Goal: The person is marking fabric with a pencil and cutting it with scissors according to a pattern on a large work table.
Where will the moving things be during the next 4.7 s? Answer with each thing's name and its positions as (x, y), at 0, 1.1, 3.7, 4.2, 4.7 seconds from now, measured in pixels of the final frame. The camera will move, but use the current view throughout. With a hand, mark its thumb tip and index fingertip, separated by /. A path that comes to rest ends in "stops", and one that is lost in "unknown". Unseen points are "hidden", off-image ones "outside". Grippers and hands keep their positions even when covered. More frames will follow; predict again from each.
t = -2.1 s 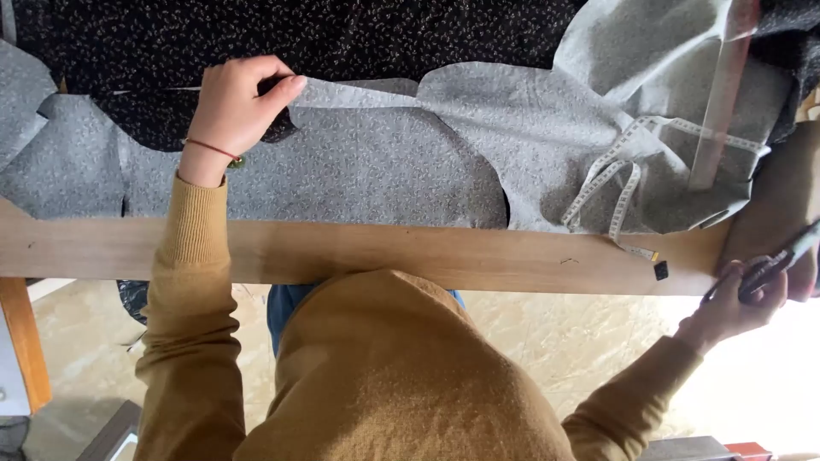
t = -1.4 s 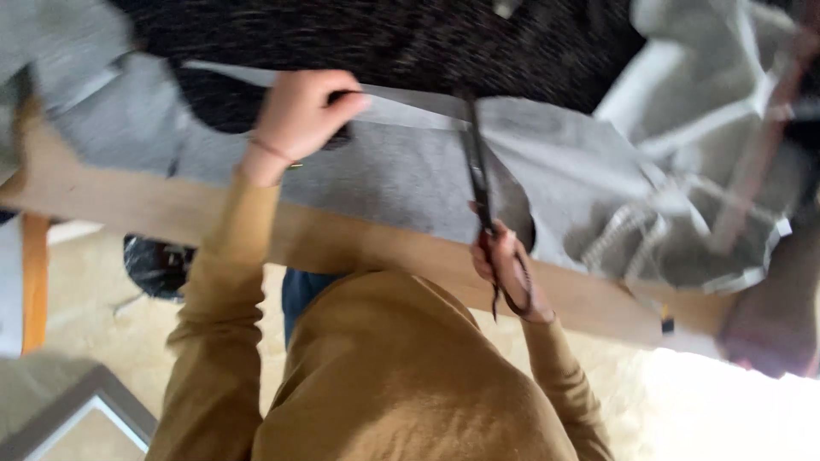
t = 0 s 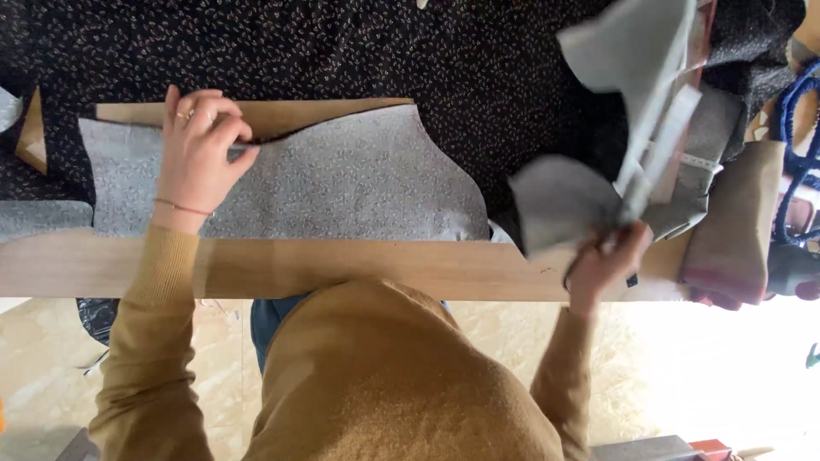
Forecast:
large tailor's scissors: (618, 230) (640, 166) (643, 109) stops
large black floral fabric: (384, 58) (342, 16) outside outside outside
grey-backed fabric offcut: (621, 128) (712, 130) stops
left hand: (258, 144)/(240, 144) (114, 139)/(100, 150) unknown
right hand: (603, 251)/(615, 233) (614, 176)/(638, 184) outside outside outside

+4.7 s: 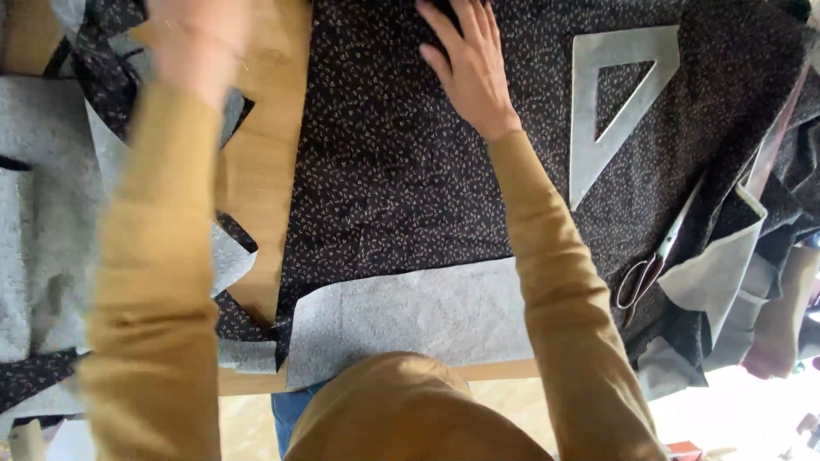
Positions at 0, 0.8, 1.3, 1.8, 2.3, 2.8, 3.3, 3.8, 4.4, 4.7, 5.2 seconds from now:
grey sleeve-shaped fabric piece: (410, 318) (410, 318) (410, 318) (410, 318) (444, 299) (445, 306) (440, 301) (450, 314) (446, 311) (443, 306) (451, 308)
large black floral fabric: (410, 160) (467, 181) stops
metal triangle ruler: (615, 92) (674, 130) (715, 186) hidden hidden hidden hidden hidden hidden hidden hidden
left hand: (338, 30)/outside (409, 150)/(397, 97) (395, 198)/(383, 152) (394, 311)/(391, 275) (363, 278)/(358, 275) (384, 293)/(380, 291) (379, 286)/(374, 278) (388, 292)/(385, 293) (385, 296)/(384, 300) (401, 286)/(388, 292) (405, 280)/(402, 292)
right hand: (424, 43)/(423, 4) (608, 123)/(626, 94) (629, 213)/(653, 186) (617, 297)/(645, 289) (542, 267)/(558, 258) (560, 292)/(565, 279) (555, 288)/(560, 275) (557, 286)/(564, 275) (551, 282)/(557, 275) (538, 283)/(552, 270) (553, 306)/(566, 293)

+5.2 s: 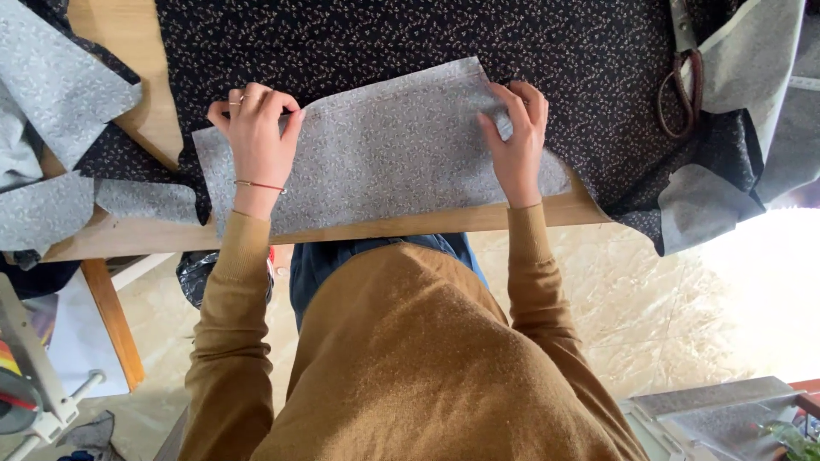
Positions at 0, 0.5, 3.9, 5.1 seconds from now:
grey sleeve-shaped fabric piece: (382, 154) (415, 185) (401, 97) (382, 34)
large black floral fabric: (372, 32) (372, 32) (372, 32) outside
left hand: (296, 105)/(293, 117) (405, 191)/(415, 133) unknown
right hand: (484, 112)/(492, 87) (505, 144)/(519, 118) (675, 69)/(685, 44) outside

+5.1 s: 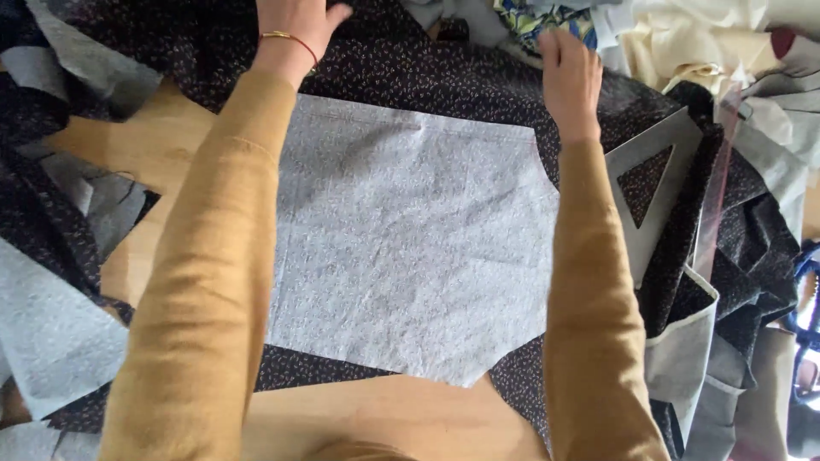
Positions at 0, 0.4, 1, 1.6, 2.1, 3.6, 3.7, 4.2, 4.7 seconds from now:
large black floral fabric: (429, 79) (411, 89) (489, 120) (449, 148) (449, 135) (536, 379) (542, 387) (538, 383) (462, 92)
right hand: (540, 45)/(535, 58) (543, 129)/(549, 119) (569, 83)/(566, 101) (511, 111)/(505, 108) (509, 85)/(506, 85) (604, 335)/(633, 325) (608, 342)/(634, 329) (566, 247)/(580, 226) (601, 120)/(611, 92)

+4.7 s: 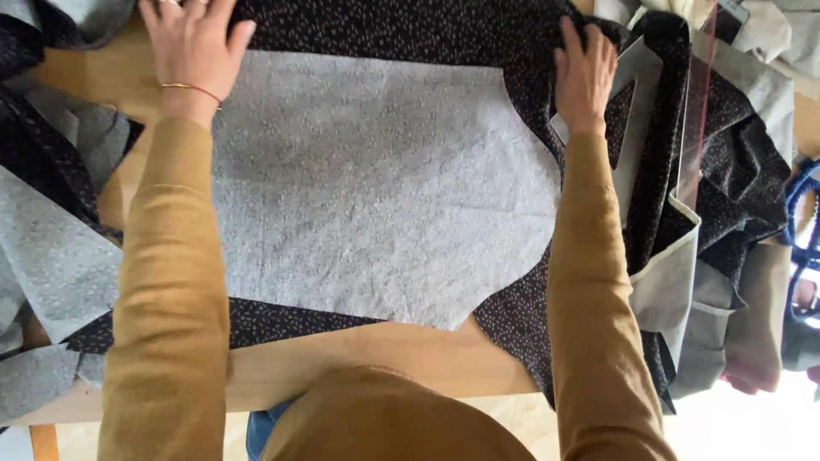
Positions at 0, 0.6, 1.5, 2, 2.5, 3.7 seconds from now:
grey sleeve-shaped fabric piece: (378, 190) (378, 190) (368, 186) (376, 195) (374, 192) (386, 170)
large black floral fabric: (410, 32) (515, 298) stops
metal triangle ruler: (621, 115) (620, 119) (566, 171) stops
left hand: (249, 22)/outside (229, 83)/(209, 46) (215, 107)/(213, 117) (278, 152)/(267, 155) (290, 149)/(271, 147) (195, 211)/(165, 202)
right hand: (560, 50)/(567, 18) (627, 145)/(636, 119) (534, 114)/(535, 114) unknown

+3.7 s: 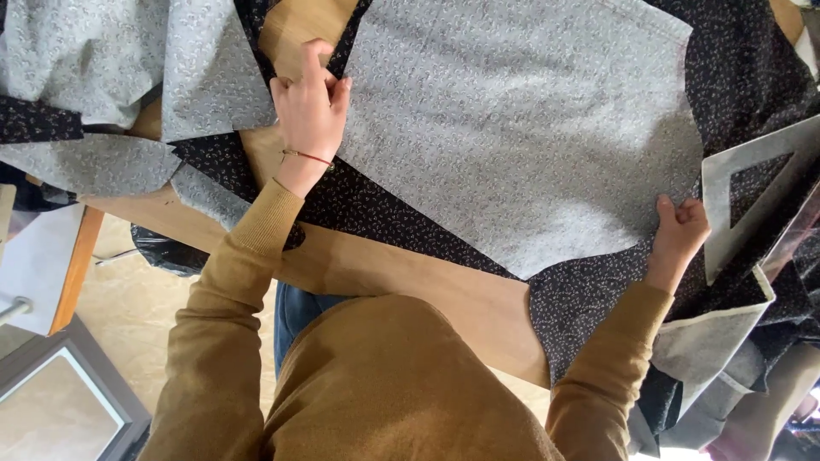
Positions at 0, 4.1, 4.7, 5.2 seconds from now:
grey sleeve-shaped fabric piece: (525, 122) (529, 158) (529, 158) (519, 148)
left hand: (344, 77)/(332, 53) (447, 103)/(451, 56) (352, 112)/(305, 53) (326, 125)/(310, 122)
right hand: (663, 195)/(673, 214) (657, 200)/(696, 190) (650, 203)/(683, 202) (646, 214)/(680, 215)

